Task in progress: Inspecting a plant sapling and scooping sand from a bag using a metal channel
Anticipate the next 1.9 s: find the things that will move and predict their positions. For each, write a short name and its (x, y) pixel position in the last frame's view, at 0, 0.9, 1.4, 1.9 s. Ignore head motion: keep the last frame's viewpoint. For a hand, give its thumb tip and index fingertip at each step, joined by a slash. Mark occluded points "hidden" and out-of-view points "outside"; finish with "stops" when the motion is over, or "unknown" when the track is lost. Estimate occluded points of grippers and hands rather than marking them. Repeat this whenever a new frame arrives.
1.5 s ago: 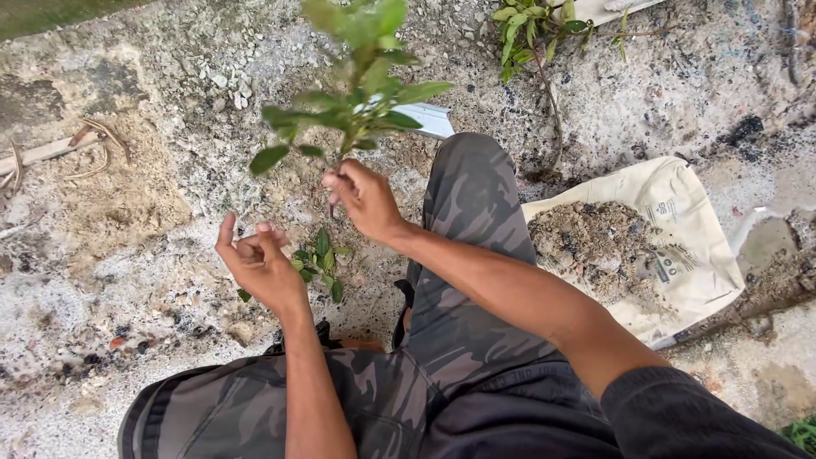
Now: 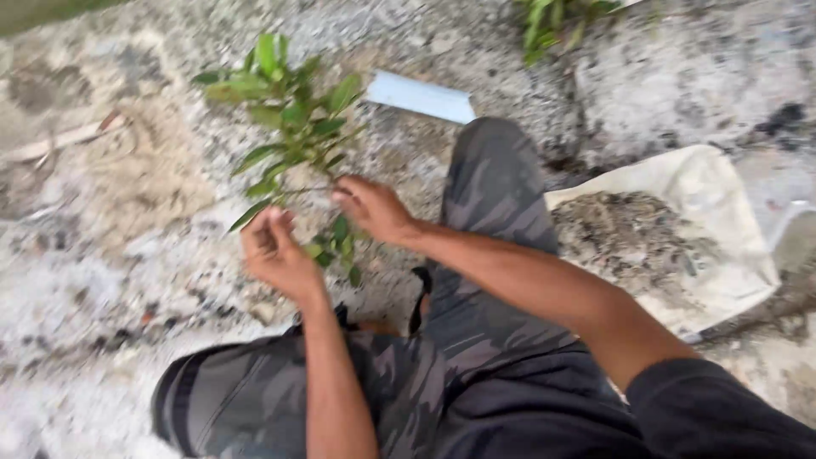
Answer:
left hand: (276, 211)/(276, 211) (279, 221)/(289, 214) (302, 210)/(298, 212) (303, 208)/(298, 212)

